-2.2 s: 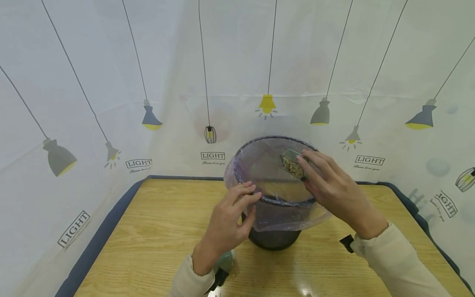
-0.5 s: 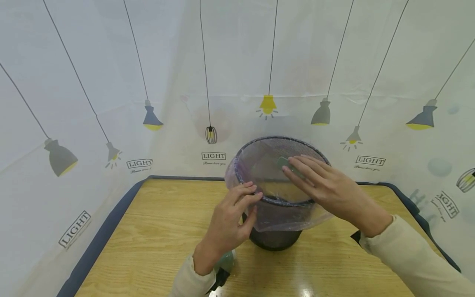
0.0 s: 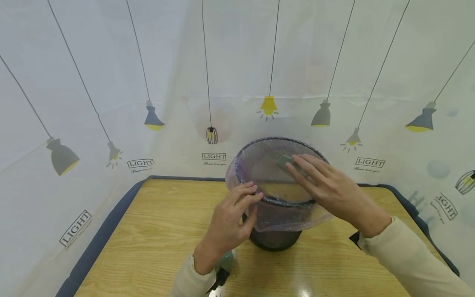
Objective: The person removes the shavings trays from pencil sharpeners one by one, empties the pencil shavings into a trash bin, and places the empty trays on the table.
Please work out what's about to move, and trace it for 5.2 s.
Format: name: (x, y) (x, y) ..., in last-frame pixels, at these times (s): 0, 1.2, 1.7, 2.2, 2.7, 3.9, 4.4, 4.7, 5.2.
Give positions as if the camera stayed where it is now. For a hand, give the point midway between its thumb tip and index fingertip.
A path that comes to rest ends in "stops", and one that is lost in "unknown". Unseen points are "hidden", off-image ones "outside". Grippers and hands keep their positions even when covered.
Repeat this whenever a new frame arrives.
small translucent shavings tray: (286, 163) (349, 160) (361, 173) (358, 191) (350, 207) (341, 223) (339, 231) (337, 234) (335, 238)
left hand: (259, 200) (260, 198) (260, 197) (260, 196) (260, 197) (250, 199) (238, 204) (231, 207) (224, 211)
right hand: (298, 172) (351, 162) (361, 176) (359, 193) (351, 209) (342, 224) (339, 231) (338, 234) (337, 237)

